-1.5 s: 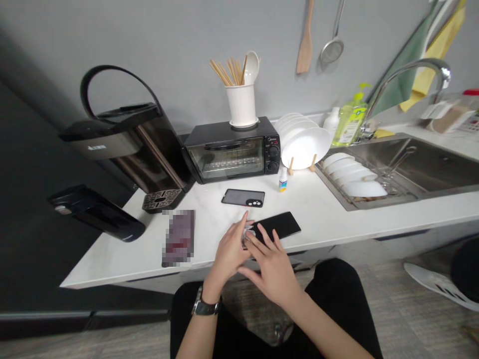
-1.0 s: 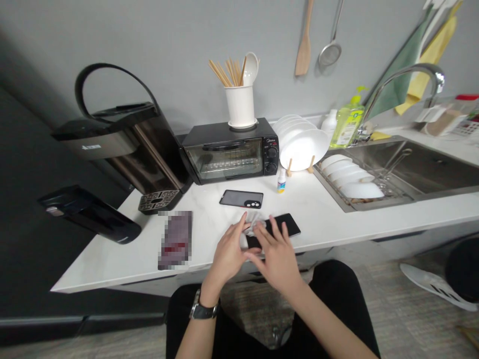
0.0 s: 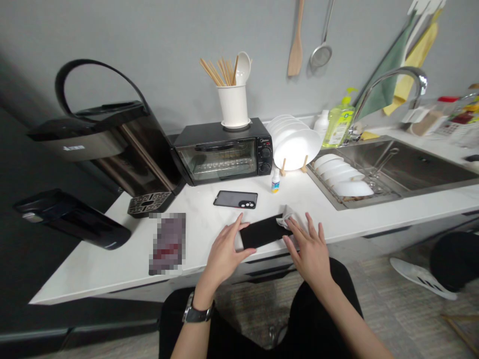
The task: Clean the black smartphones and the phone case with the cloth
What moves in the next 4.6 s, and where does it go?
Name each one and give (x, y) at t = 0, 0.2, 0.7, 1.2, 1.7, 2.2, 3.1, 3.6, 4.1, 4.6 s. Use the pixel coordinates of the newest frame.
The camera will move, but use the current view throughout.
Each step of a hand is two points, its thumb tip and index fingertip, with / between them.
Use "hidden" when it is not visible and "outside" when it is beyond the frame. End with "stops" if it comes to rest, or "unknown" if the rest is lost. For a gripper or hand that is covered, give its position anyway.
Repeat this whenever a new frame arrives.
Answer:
grey cleaning cloth: (287, 219) (252, 224) (277, 218) (289, 220) (268, 236) (245, 235) (277, 217) (287, 223) (266, 234) (244, 235)
right hand: (285, 237)/(285, 221) (246, 250)/(249, 228) (271, 238)/(273, 221) (288, 242)/(286, 224) (275, 259)/(268, 241) (249, 268)/(246, 246) (268, 239)/(271, 222) (283, 245)/(282, 228) (271, 262)/(267, 242) (243, 270)/(244, 243)

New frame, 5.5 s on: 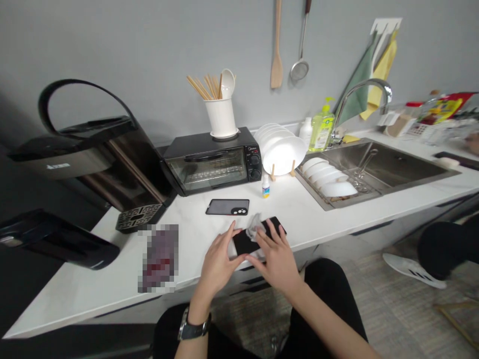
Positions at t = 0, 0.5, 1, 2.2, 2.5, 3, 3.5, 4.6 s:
black smartphone: (257, 236) (258, 236) (258, 236) (261, 235) (259, 238) (261, 246) (233, 240) (241, 236)
dark phone case: (228, 206) (228, 206) (228, 206) (228, 206) (228, 206) (226, 209) (239, 234) (241, 238)
grey cleaning cloth: (255, 226) (268, 225) (274, 219) (253, 240) (290, 215) stops
left hand: (244, 252)/(235, 220) (245, 254)/(236, 220) (245, 253)/(236, 220) (244, 254)/(238, 221) (247, 255)/(240, 223) (258, 266)/(257, 237) (227, 258)/(228, 238) (233, 251)/(221, 219)
right hand: (249, 257)/(252, 235) (263, 253)/(263, 233) (268, 241)/(269, 225) (258, 268)/(252, 248) (295, 230)/(293, 217) (241, 207)/(237, 202) (254, 241)/(244, 215) (258, 245)/(252, 221)

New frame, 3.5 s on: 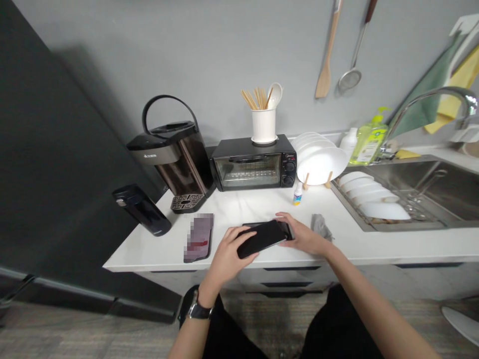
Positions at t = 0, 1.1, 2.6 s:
black smartphone: (261, 237) (269, 235) (275, 235)
grey cleaning cloth: (321, 227) (321, 227) (312, 225)
left hand: (255, 251)/(259, 234) (260, 248)/(253, 216) (266, 251)/(260, 230)
right hand: (281, 243)/(274, 216) (286, 247)/(281, 223) (316, 231)/(311, 225)

